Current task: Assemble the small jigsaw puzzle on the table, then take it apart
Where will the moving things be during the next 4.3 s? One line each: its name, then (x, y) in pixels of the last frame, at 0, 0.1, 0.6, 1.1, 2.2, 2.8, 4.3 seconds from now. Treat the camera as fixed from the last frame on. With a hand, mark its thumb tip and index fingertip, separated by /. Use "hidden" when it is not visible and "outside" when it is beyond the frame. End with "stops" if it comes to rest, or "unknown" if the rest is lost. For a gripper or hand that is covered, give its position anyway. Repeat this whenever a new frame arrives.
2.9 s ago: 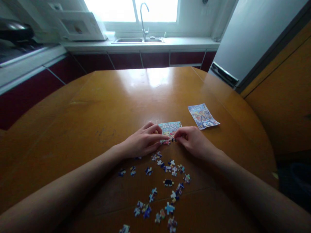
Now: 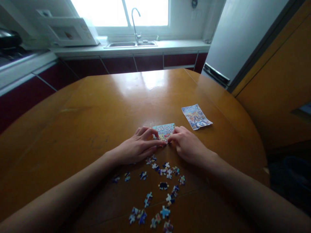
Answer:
left hand: (155, 149)/(165, 145) (155, 149)/(164, 144) (154, 146)/(163, 142) (153, 145)/(163, 139) (153, 149)/(164, 144) (154, 148)/(164, 144) (148, 134)/(156, 135)
right hand: (175, 142)/(166, 145) (174, 142)/(167, 145) (186, 129)/(180, 131) (182, 135)/(176, 137) (181, 132)/(173, 134) (179, 139)/(171, 142) (182, 133)/(174, 136)

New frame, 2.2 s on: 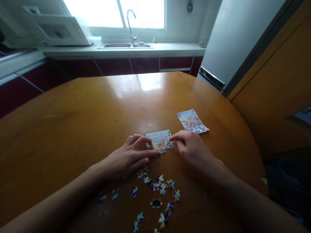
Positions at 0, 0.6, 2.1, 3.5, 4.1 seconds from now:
left hand: (147, 160)/(158, 154) (147, 159)/(159, 154) (141, 144)/(150, 144) (141, 139)/(147, 144) (141, 139)/(147, 144)
right hand: (176, 141)/(168, 143) (175, 148)/(166, 152) (177, 141)/(169, 145) (143, 181)/(144, 180) (143, 178)/(142, 179)

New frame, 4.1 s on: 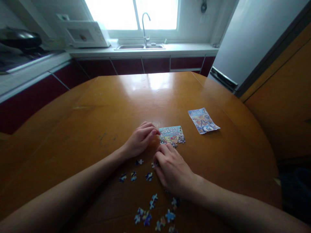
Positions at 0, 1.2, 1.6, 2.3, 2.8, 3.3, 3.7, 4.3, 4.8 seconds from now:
small pale patterned jigsaw piece: (154, 164) (181, 140) (178, 143) (177, 144) (181, 140) (177, 143) (180, 138) stops
left hand: (156, 131)/(160, 136) (161, 146)/(170, 142) (161, 149)/(172, 145) stops
right hand: (157, 165)/(156, 166) (181, 140)/(180, 142) (180, 143)/(177, 145) (178, 144)/(177, 147) (184, 139)/(182, 142) (181, 144)/(179, 149) (182, 137)/(180, 140) (199, 120)/(193, 119) (183, 142)/(181, 141)

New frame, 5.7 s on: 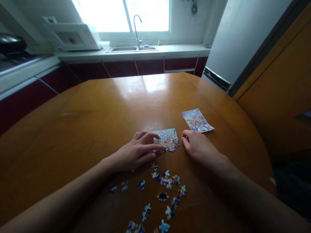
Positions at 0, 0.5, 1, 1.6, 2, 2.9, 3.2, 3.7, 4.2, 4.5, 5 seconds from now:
orange and pale green jigsaw piece: (156, 231) (156, 231) (156, 231) (156, 231) (156, 231) (163, 181) (165, 167) (177, 143) stops
left hand: (154, 154)/(164, 149) (156, 153)/(161, 138) (157, 152)/(159, 138) (158, 153)/(159, 137) (158, 153)/(159, 138) (158, 152)/(160, 139) stops
right hand: (183, 138)/(183, 144) (181, 140)/(178, 143) (179, 142)/(176, 144) (179, 142)/(175, 142) (176, 143)/(174, 138) outside (170, 166)/(167, 172) (179, 144)/(177, 145) stops

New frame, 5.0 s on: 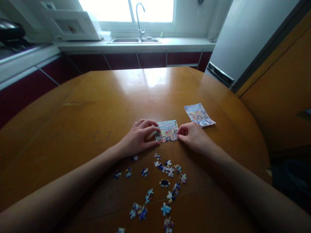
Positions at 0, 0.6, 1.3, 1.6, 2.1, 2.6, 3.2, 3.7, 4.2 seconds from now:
left hand: (159, 143)/(161, 133) (159, 143)/(161, 133) (158, 140)/(161, 125) (154, 133)/(157, 124) (157, 142)/(162, 126) (157, 142)/(161, 133) (152, 130)/(159, 126) (152, 132)/(157, 133) (152, 132)/(156, 133)
right hand: (178, 136)/(177, 138) (180, 134)/(183, 137) (180, 129)/(180, 135) (184, 129)/(180, 129) (179, 139)/(182, 140) (179, 137)/(181, 138) (179, 131)/(181, 136) stops

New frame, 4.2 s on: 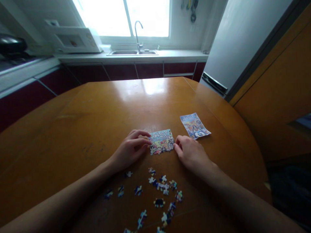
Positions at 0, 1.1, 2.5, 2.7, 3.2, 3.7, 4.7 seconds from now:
left hand: (147, 145)/(152, 146) (145, 142)/(149, 144) (141, 141)/(148, 145) (143, 141)/(148, 144) stops
right hand: (176, 145)/(178, 148) (176, 145)/(177, 148) (177, 146)/(176, 148) (169, 149)/(167, 152) (162, 162)/(158, 167) (163, 165)/(156, 168) (160, 173)/(151, 176)

